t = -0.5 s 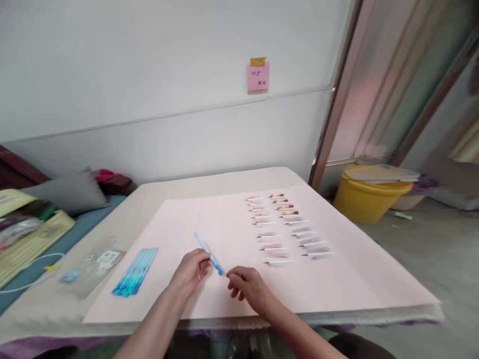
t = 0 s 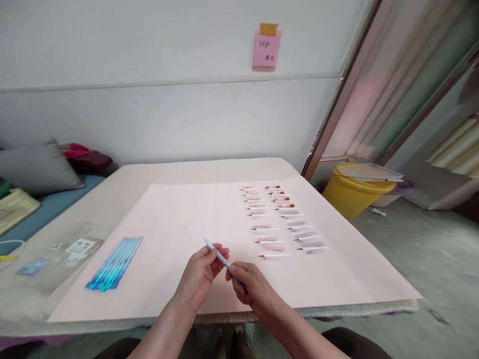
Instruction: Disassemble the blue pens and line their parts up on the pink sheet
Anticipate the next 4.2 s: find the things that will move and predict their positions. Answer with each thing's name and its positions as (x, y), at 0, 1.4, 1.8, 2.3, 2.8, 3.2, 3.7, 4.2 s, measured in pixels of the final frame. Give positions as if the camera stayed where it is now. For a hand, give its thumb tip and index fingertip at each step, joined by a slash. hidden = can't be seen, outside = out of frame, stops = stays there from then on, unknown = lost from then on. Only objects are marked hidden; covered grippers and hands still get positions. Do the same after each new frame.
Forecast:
blue pen: (223, 260) (225, 263) (224, 264) (223, 266) (221, 263) (205, 252) (220, 263) (230, 256)
left hand: (218, 249)/(220, 247) (219, 253)/(220, 250) (218, 251)/(217, 250) (214, 249)/(214, 253) (211, 248)/(209, 250) (199, 244)/(197, 247) (214, 252)/(211, 256) (211, 251)/(209, 252)
right hand: (231, 267)/(228, 280) (230, 272)/(234, 285) (230, 275)/(235, 287) (231, 277)/(234, 285) (231, 276)/(236, 284) (233, 276)/(239, 286) (234, 268)/(234, 274) (243, 258)/(247, 265)

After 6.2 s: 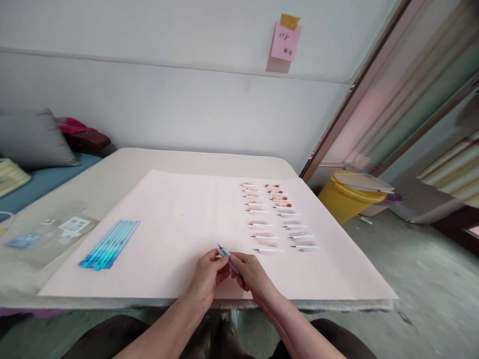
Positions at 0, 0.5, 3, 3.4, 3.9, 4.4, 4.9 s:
blue pen: (228, 258) (227, 255) (219, 183) stops
blue pen: hidden hidden hidden hidden (124, 238) (169, 236) (224, 253)
left hand: (230, 256)/(229, 252) (230, 254)/(229, 252) (213, 188)/(211, 185) (178, 212)/(178, 214) (129, 239)/(130, 239) (171, 227)/(167, 231) (220, 242)/(222, 240)
right hand: (229, 255)/(224, 263) (230, 252)/(227, 265) (225, 264)/(224, 260) (230, 278)/(230, 263) (233, 276)/(231, 264) (228, 264)/(225, 263) (228, 256)/(225, 267)

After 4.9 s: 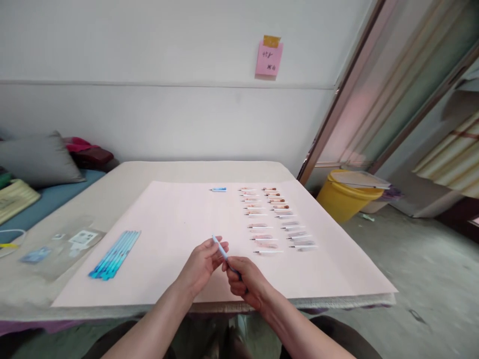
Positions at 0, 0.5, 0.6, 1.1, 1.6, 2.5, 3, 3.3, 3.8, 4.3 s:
blue pen: (225, 255) (222, 254) (221, 255) (223, 254) (215, 250) (215, 247) (213, 249) (212, 248) (217, 254) (217, 254)
left hand: (220, 245)/(223, 243) (220, 246)/(218, 246) (219, 244)/(217, 248) (217, 244)/(217, 243) (204, 239)/(202, 241) (201, 240)/(198, 240) (199, 240)/(196, 240) (201, 239)/(199, 240) (211, 247)/(210, 247) (206, 245)/(205, 245)
right hand: (229, 258)/(227, 269) (227, 263)/(225, 272) (227, 263)/(226, 272) (229, 264)/(228, 272) (232, 262)/(227, 265) (234, 259)/(228, 261) (234, 262)/(227, 265) (234, 262)/(227, 265) (243, 271)/(232, 257) (246, 272)/(232, 257)

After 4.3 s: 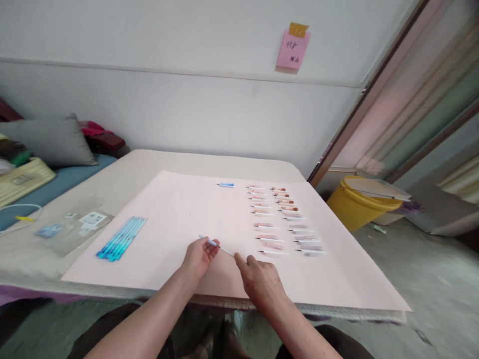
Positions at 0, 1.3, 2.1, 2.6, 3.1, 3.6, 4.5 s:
blue pen: (221, 248) (220, 248) (220, 248) (222, 245) (229, 247) (230, 252) (226, 250)
left hand: (210, 239)/(209, 238) (207, 236)/(205, 237) (208, 235)/(204, 236) (210, 236)/(208, 236) (220, 244)/(218, 240) (229, 248)/(228, 247) (223, 243)/(220, 244)
right hand: (249, 270)/(236, 253) (249, 268)/(237, 253) (250, 268)/(237, 252) (245, 261)/(238, 254) (243, 254)/(238, 261) stops

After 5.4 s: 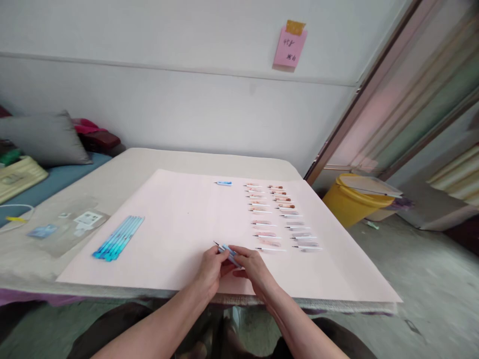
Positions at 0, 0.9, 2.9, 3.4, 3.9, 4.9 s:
blue pen: (229, 255) (234, 252) (224, 190) stops
left hand: (232, 250)/(230, 250) (230, 246)/(229, 246) (221, 194)/(223, 192) (223, 190)/(224, 190) (219, 193)/(220, 189) (125, 238)/(130, 234)
right hand: (233, 257)/(227, 249) (236, 255)/(233, 244) (235, 259)/(231, 259) unknown

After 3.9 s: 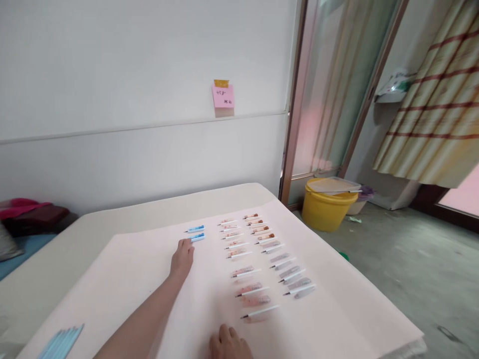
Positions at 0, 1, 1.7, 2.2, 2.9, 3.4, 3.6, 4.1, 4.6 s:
turquoise blue pen: hidden outside outside (188, 336) (192, 342) (191, 349) (193, 345) (189, 355) (179, 347)
left hand: (190, 246)/(192, 241) outside outside (189, 331)/(186, 327) (186, 330)/(188, 331) (179, 330)/(179, 331) (175, 329)/(180, 323) (176, 332)/(179, 330) (159, 324)/(158, 328)
right hand: (220, 345)/(215, 348) outside outside (210, 334)/(203, 348) (203, 357)/outside outside outside outside outside

